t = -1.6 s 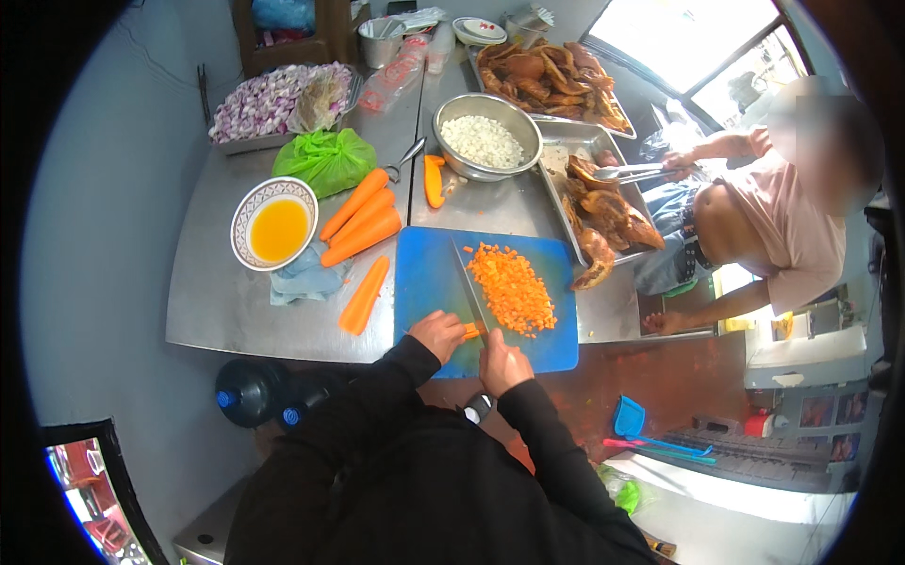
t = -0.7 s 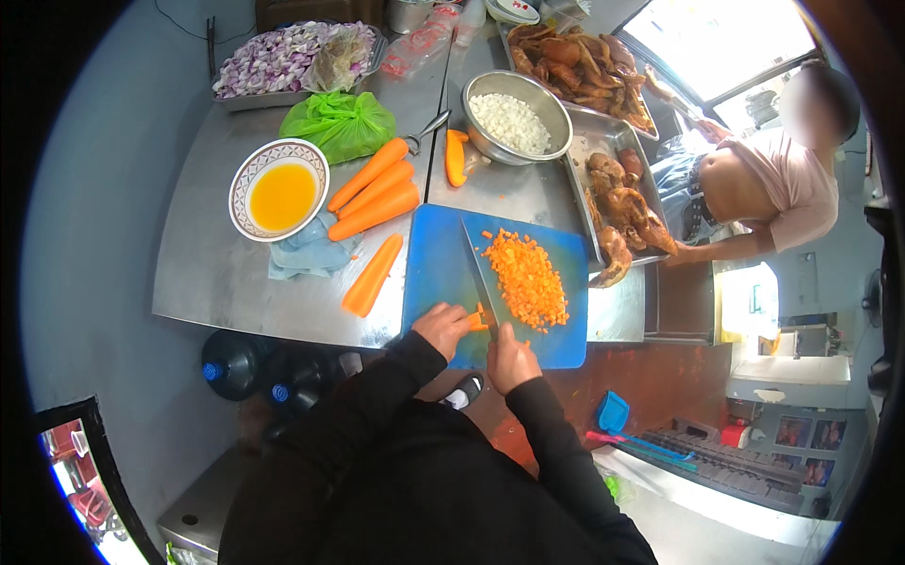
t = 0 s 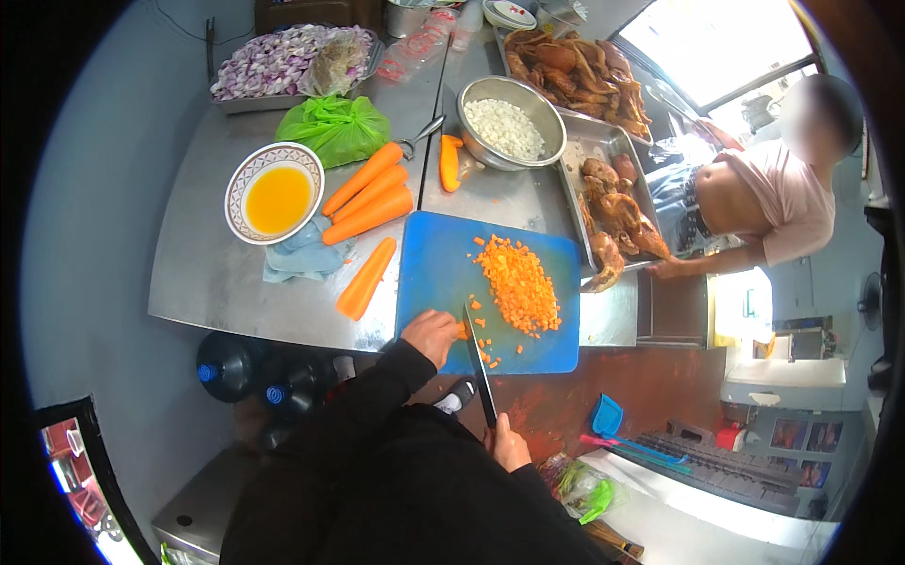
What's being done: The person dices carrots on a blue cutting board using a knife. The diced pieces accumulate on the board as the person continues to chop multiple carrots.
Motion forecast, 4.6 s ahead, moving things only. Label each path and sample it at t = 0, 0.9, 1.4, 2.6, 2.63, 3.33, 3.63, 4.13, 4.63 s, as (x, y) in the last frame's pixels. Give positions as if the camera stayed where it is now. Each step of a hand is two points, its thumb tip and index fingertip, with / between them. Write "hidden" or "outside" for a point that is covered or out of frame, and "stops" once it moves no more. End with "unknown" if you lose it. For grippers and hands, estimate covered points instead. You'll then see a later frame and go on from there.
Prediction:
kitchen knife with yellow handle: (481, 370) (501, 315) (475, 348) (456, 356) (457, 353) (475, 339) (466, 348) (457, 346) (453, 348)
bunch of short carrot sticks: (461, 331) (461, 328) (457, 327) (436, 340) (437, 340) (448, 336) (446, 339) (437, 342) hidden
left hand: (452, 338)/(454, 334) (458, 331)/(456, 325) (450, 337)/(448, 335) (425, 349)/(425, 346) (425, 350)/(425, 346) (448, 345)/(446, 336) (441, 349)/(438, 342) (436, 356)/(432, 351) (352, 334)/(341, 317)
right hand: (484, 429)/(493, 415) (510, 383)/(519, 383) (491, 403)/(499, 398) (479, 410)/(486, 406) (480, 409)/(487, 405) (493, 393)/(501, 391) (487, 398)/(495, 395) (481, 401)/(488, 397) (491, 395)/(497, 391)

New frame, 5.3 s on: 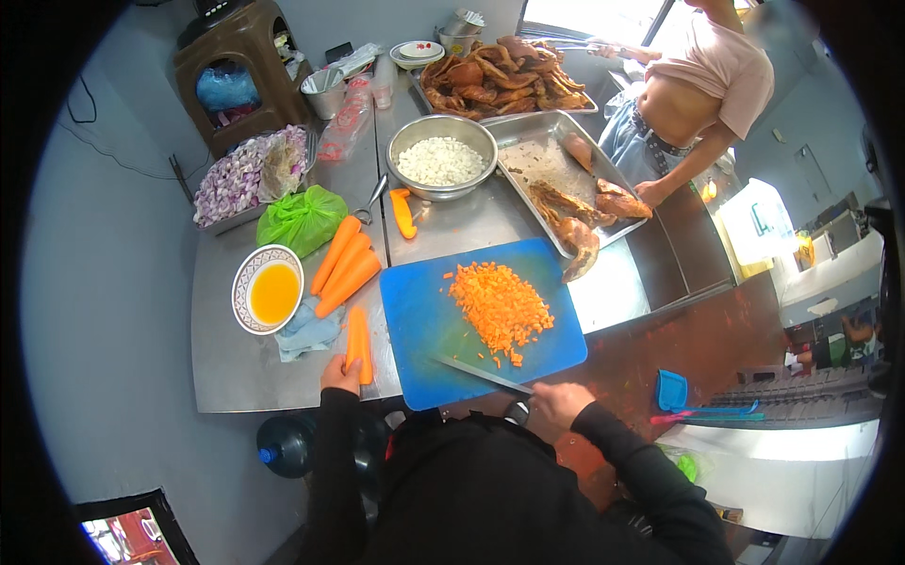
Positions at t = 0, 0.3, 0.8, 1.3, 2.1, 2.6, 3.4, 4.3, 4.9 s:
kitchen knife with yellow handle: (488, 376) (506, 328) (490, 368) (471, 353) (505, 338) (535, 338) (485, 342) (503, 338) (494, 346)
peeled carrot half: (359, 345) (430, 355) (449, 354) (454, 353) (457, 353) (457, 353) (457, 354) (454, 361) (454, 363)
left hand: (361, 360)/(354, 362) (421, 383)/(416, 378) (454, 370)/(432, 336) (461, 370)/(437, 332) (461, 371)/(441, 332) (463, 372)/(443, 333) (462, 372)/(443, 334) (457, 375)/(443, 349) (451, 383)/(437, 363)
right hand: (536, 399)/(543, 396) (542, 383)/(547, 370) (519, 427)/(523, 413) (500, 415)/(504, 400) (501, 416)/(510, 397) (505, 417)/(514, 399) (505, 424)/(513, 409) (492, 418)/(499, 406) (477, 420)/(485, 419)

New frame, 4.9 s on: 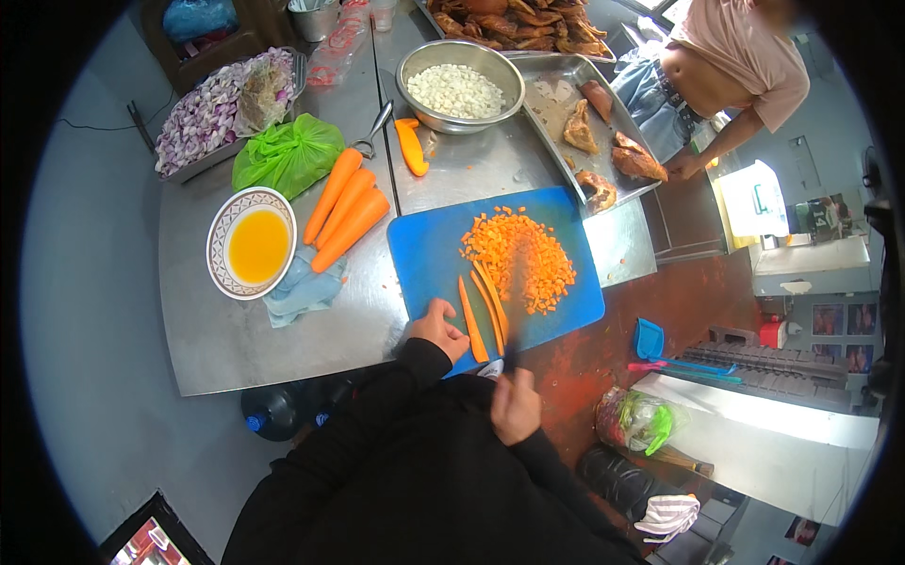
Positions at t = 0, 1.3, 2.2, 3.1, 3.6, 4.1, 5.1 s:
kitchen knife with yellow handle: (516, 299) (493, 299) (493, 286) (489, 286) (465, 264) (490, 290) (493, 313)
peeled carrot half: (475, 319) (449, 300) (464, 299) (454, 298) (455, 300) stops
left hand: (464, 336)/(448, 315) (460, 321)/(465, 297) (471, 313)/(466, 292) (472, 303)/(461, 294) (474, 302)/(464, 296) (473, 304)/(467, 298) (471, 310)/(463, 300)
right hand: (499, 380)/(507, 378) (522, 342)/(525, 335) (524, 338)/(531, 331) (531, 334)/(539, 328) (506, 308)/(514, 302) (531, 336)/(539, 327) (534, 364)/(540, 354)

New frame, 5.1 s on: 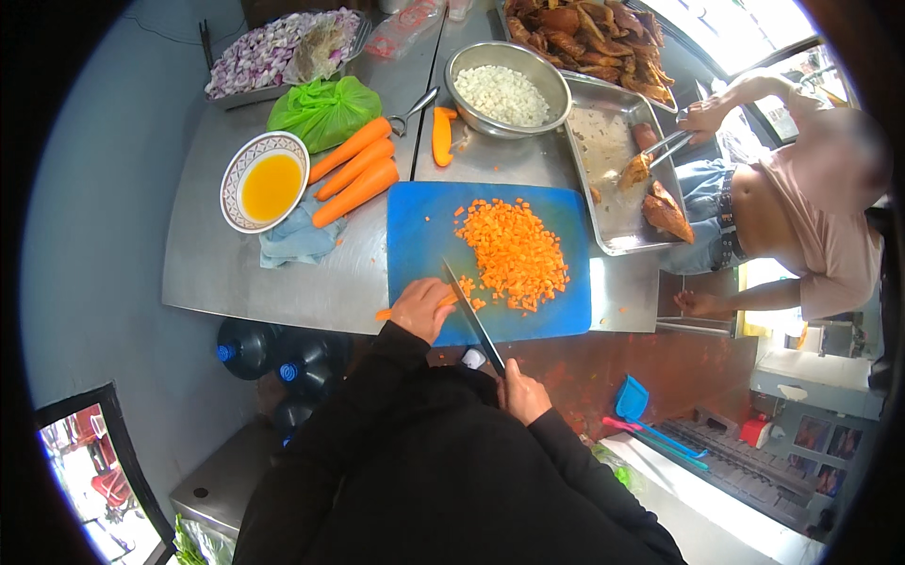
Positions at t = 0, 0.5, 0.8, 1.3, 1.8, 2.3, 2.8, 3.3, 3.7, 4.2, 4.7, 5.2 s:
kitchen knife with yellow handle: (475, 321) (452, 265) (480, 333) (468, 329) (470, 302) (455, 292) (456, 300) (450, 304) (466, 308) (450, 307) (444, 305) (437, 311)
left hand: (452, 310)/(446, 297) (444, 313)/(440, 306) (446, 314)/(443, 307) (440, 316)/(441, 305) (444, 313)/(442, 301) (443, 313)/(442, 306) (440, 313)/(440, 305) (439, 312)/(438, 305) (441, 313)/(436, 301) (435, 313)/(437, 308) (431, 314)/(433, 309) (428, 316)/(431, 310)
right hand: (499, 384)/(509, 376) (481, 331)/(487, 319) (496, 385)/(501, 374) (485, 384)/(491, 372) (495, 364)/(501, 356) (482, 356)/(488, 349) (484, 364)/(490, 357) (484, 366)/(487, 357) (495, 374)/(500, 366) (488, 369)/(488, 358) stops

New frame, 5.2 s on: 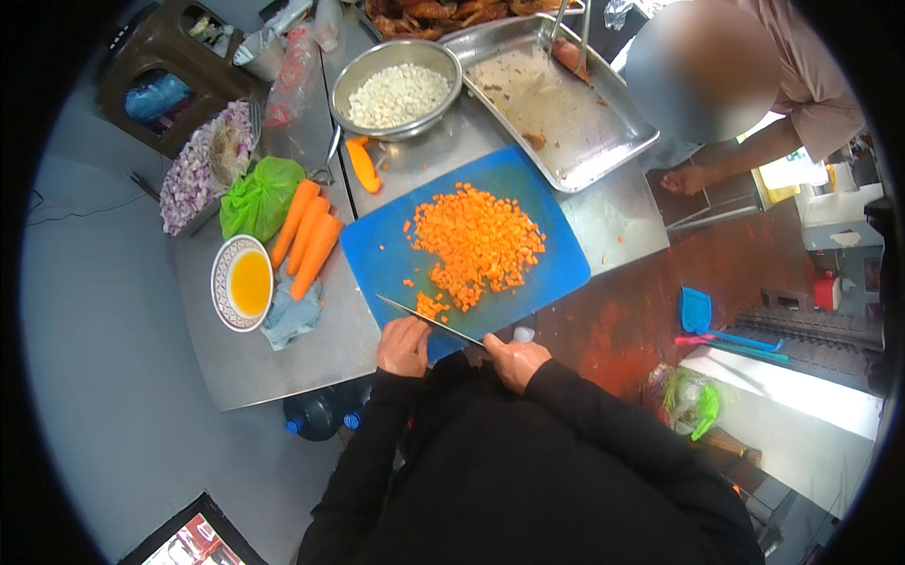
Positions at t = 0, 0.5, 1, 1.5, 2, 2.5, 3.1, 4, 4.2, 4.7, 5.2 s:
kitchen knife with yellow handle: (434, 322) (462, 294) (453, 311) (452, 318) (438, 308) (468, 314) (458, 321) (453, 308) (434, 311) (454, 294) (456, 289)
peeled carrot half: (420, 321) (426, 309) (431, 303) (429, 310) (427, 316) (427, 313) (432, 326) (424, 322) (424, 323) (428, 300) hidden
left hand: (428, 330)/(427, 325) (440, 309)/(426, 301) (437, 317)/(434, 312) (433, 324)/(430, 317) (431, 329)/(427, 326) (435, 325)/(430, 320) (433, 334)/(431, 332) (427, 331)/(424, 327) (424, 332)/(424, 328) (421, 310)/(422, 305) (324, 274)/(300, 254)
right hand: (499, 359)/(498, 350) (519, 340)/(517, 328) (516, 344)/(513, 334) (514, 350)/(510, 339) (505, 346)/(502, 335) (525, 347)/(523, 337) (518, 352)/(516, 343) (504, 348)/(505, 339) (495, 348)/(496, 338) (509, 339)/(509, 329) (503, 331)/(507, 321)

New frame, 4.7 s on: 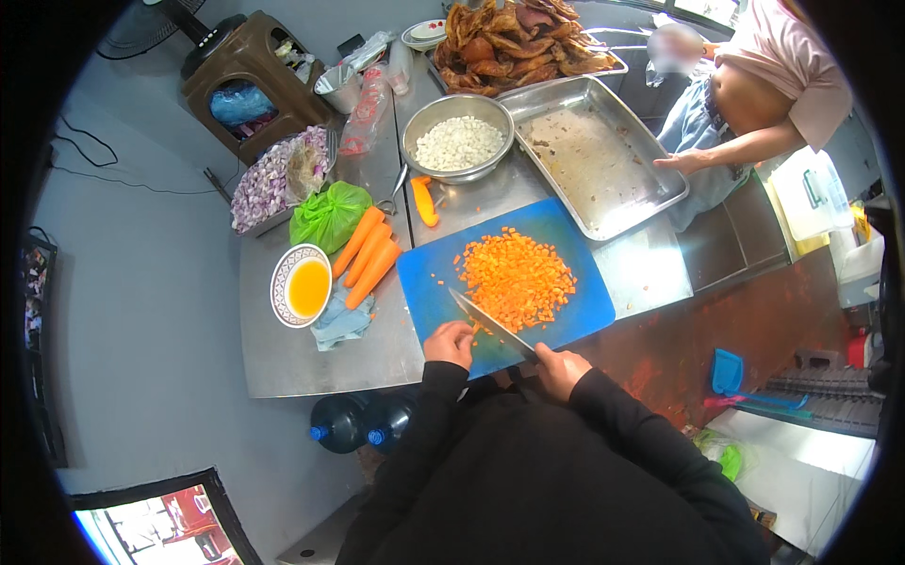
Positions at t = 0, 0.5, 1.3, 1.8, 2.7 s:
kitchen knife with yellow handle: (495, 325) (497, 321) (510, 296) (562, 281) (576, 251)
thick peeled carrot: (373, 273) (373, 273) (379, 292) (374, 302) (374, 302)
left hand: (464, 337)/(465, 332) (379, 294)/(360, 272) (402, 307)/(376, 298) (500, 266)/(475, 241) (433, 169)/(434, 168)
right hand: (539, 371)/(540, 363) (535, 364)/(540, 355) (549, 344)/(555, 330) (588, 323)/(586, 300) (600, 304)/(601, 287)

